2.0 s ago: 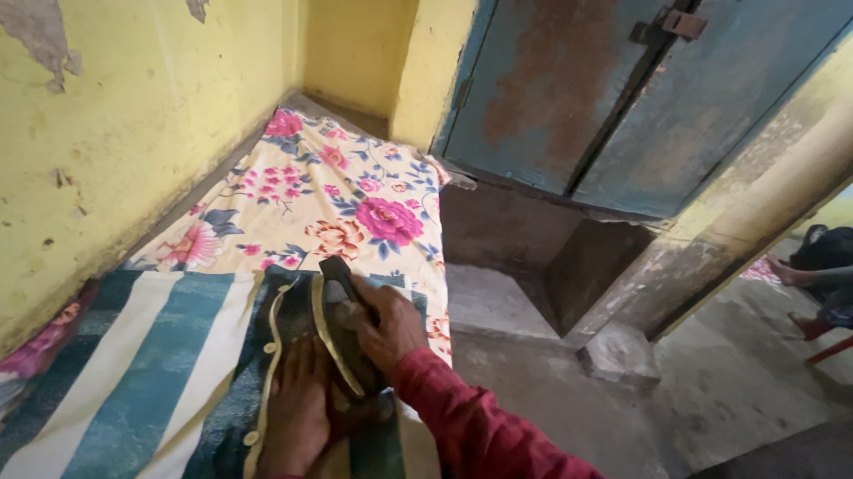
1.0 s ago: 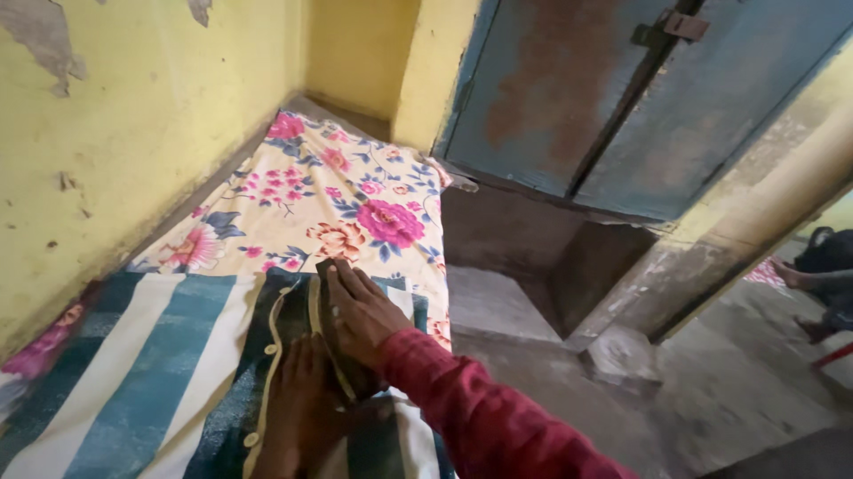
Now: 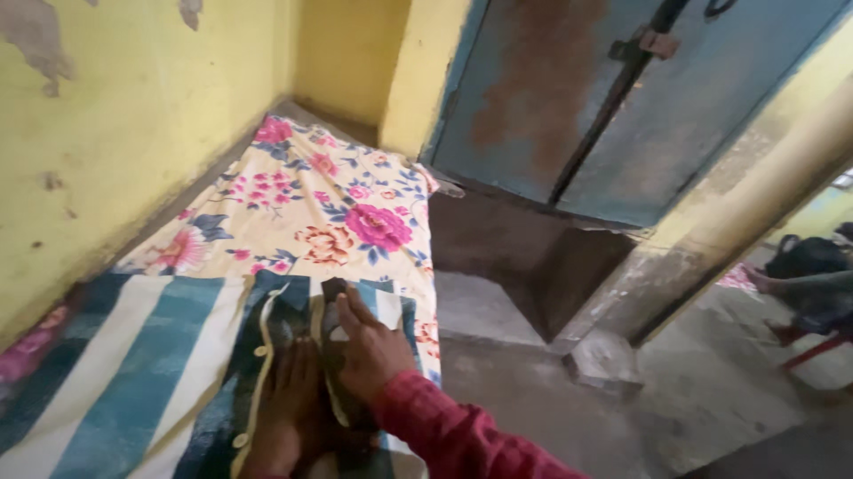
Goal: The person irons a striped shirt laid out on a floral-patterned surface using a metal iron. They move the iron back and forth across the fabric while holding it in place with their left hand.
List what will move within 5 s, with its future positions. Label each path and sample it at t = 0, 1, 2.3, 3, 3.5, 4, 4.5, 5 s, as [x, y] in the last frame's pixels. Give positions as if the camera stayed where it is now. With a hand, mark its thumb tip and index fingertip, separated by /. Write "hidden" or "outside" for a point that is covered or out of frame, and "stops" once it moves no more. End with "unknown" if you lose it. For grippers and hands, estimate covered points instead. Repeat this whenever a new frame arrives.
metal iron with black handle: [344, 353] [355, 346] [353, 353] [357, 341] [367, 346] [383, 344] [379, 312] [371, 321]
left hand: [369, 437]/[310, 337] [376, 427]/[324, 340] [354, 428]/[321, 345] [368, 422]/[321, 343] [367, 420]/[317, 345] [354, 400]/[321, 351] [326, 402]/[322, 350] [341, 390]/[312, 337]
right hand: [357, 360]/[344, 301] [354, 329]/[360, 293] [357, 341]/[356, 296] [368, 330]/[364, 286] [372, 329]/[377, 290] [388, 336]/[388, 295] [387, 303]/[383, 259] [368, 305]/[371, 265]

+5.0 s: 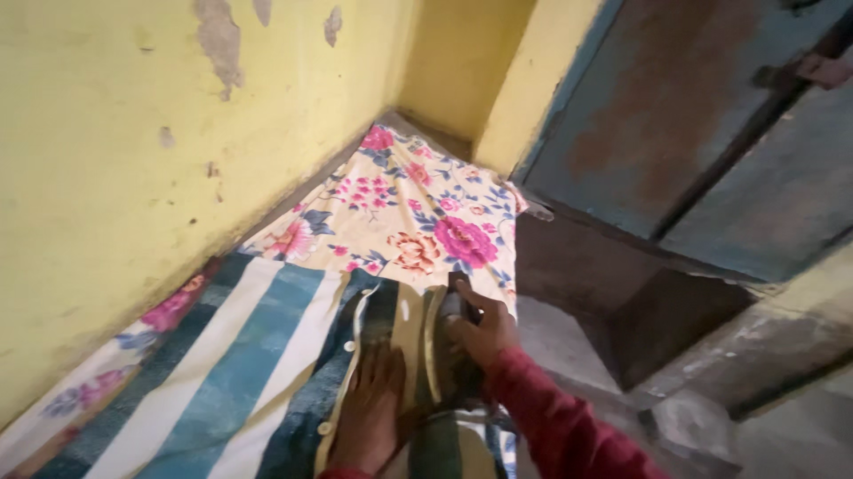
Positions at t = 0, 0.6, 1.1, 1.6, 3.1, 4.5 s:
metal iron with black handle: [453, 341] [436, 348] [409, 322] [421, 344] [431, 342] [448, 347]
left hand: [416, 405]/[395, 347] [399, 410]/[381, 345] [416, 419]/[388, 350] [409, 412]/[392, 351] [417, 418]/[396, 352] [401, 411]/[392, 350]
right hand: [453, 324]/[459, 284] [430, 333]/[445, 286] [402, 307]/[412, 262] [419, 328]/[426, 281] [434, 319]/[435, 286] [461, 320]/[458, 292]

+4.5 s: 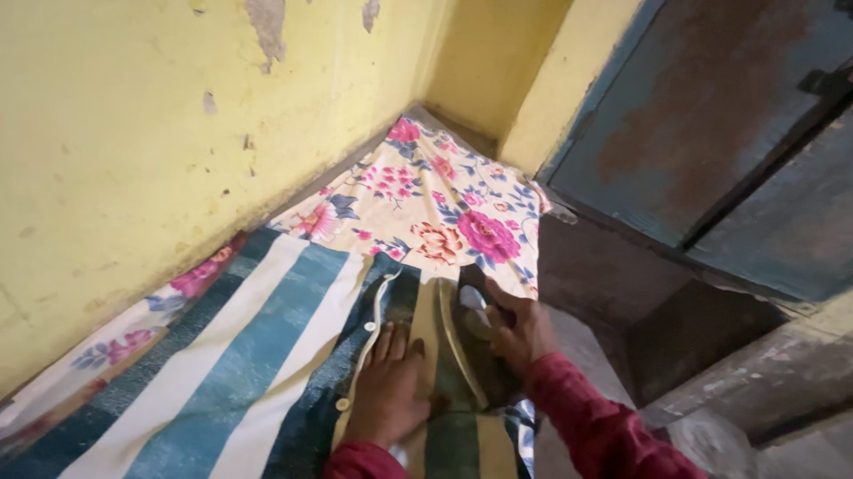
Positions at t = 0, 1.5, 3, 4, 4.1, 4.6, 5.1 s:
metal iron with black handle: [476, 338] [488, 335] [454, 343] [458, 345] [465, 355] [468, 366] [451, 397]
left hand: [424, 398]/[417, 336] [444, 405]/[417, 339] [463, 477]/[465, 428] outside outside/[474, 469] outside/[401, 399] [409, 439]/[372, 392]
right hand: [491, 311]/[488, 283] [500, 306]/[507, 284] [459, 323]/[457, 288] [464, 320]/[460, 281] [469, 330]/[467, 292] [473, 337]/[470, 298] [455, 360]/[451, 316]

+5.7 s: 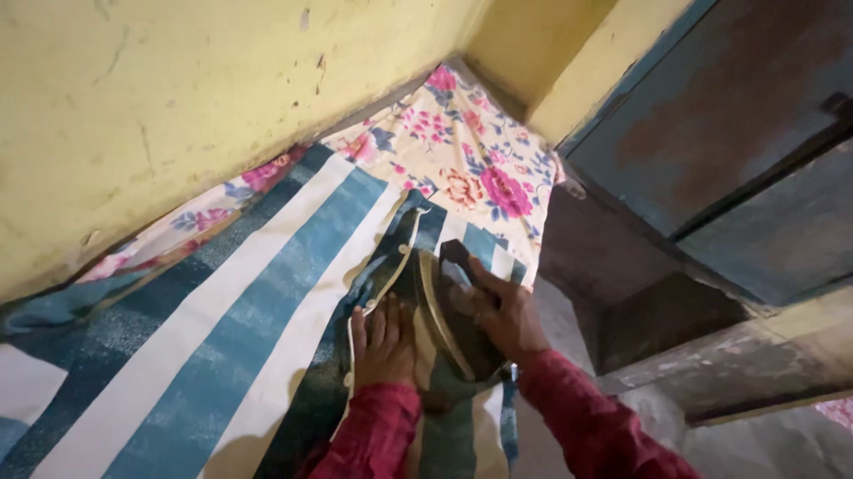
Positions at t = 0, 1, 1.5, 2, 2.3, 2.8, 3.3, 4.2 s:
metal iron with black handle: [461, 315] [455, 298] [461, 329] [465, 315] [472, 333] [474, 322] [472, 321] [465, 345]
left hand: [409, 336]/[403, 303] [405, 347]/[408, 300] [393, 371]/[398, 303] [392, 362]/[399, 296] [409, 364]/[401, 295] [479, 433]/[457, 367] outside outside/[488, 472]
right hand: [473, 291]/[475, 256] [465, 283]/[472, 250] [477, 320]/[485, 276] [474, 308]/[485, 267] [484, 331]/[489, 289] [481, 317]/[488, 273] [485, 320]/[481, 271] [489, 351]/[473, 302]

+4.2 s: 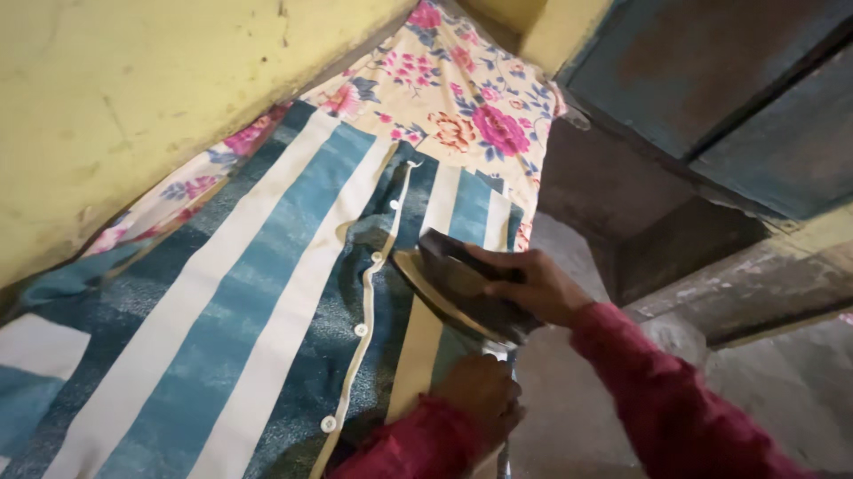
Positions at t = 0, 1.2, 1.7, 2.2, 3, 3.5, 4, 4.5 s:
metal iron with black handle: [467, 290] [469, 305] [455, 309] [454, 316] [450, 338] [438, 334] [447, 337] [448, 336]
left hand: [517, 410]/[502, 405] [413, 395]/[403, 381] [401, 414]/[396, 397] [405, 434]/[397, 411] [403, 432]/[402, 403] [412, 436]/[403, 404] [494, 475]/[498, 434] outside/[504, 478]
right hand: [490, 293]/[470, 247] [500, 300]/[479, 257] [492, 305]/[476, 266] [489, 314]/[464, 277] [480, 329]/[452, 297] [466, 333]/[435, 299] [478, 334]/[443, 296] [484, 337]/[451, 297]

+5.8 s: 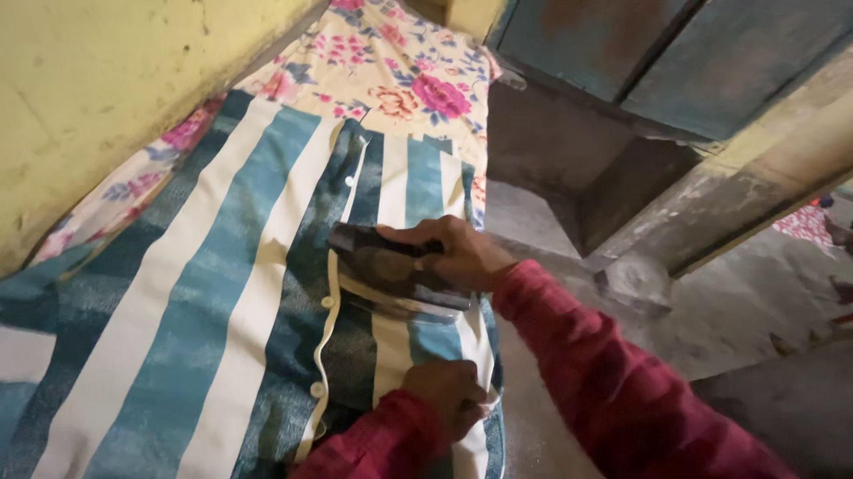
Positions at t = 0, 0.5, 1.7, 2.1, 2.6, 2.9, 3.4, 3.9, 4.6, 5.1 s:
metal iron with black handle: [397, 271] [420, 301] [410, 301] [409, 301] [414, 313] [396, 294] [416, 316] [396, 299] [400, 303] [416, 325]
left hand: [484, 411]/[484, 407] [485, 403]/[485, 405] [485, 413]/[485, 400] [488, 417]/[466, 414] [492, 418]/[482, 405] [484, 420]/[464, 415] [486, 418]/[468, 412] [478, 421]/[463, 414] [397, 382]/[390, 362] [392, 380]/[393, 367]
right hand: [421, 269]/[380, 227] [456, 298]/[414, 255] [442, 299]/[404, 257] [438, 298]/[402, 257] [450, 310]/[414, 269] [426, 291]/[394, 260] [448, 314]/[412, 271] [421, 295]/[384, 252] [424, 298]/[386, 256] [443, 322]/[412, 277]

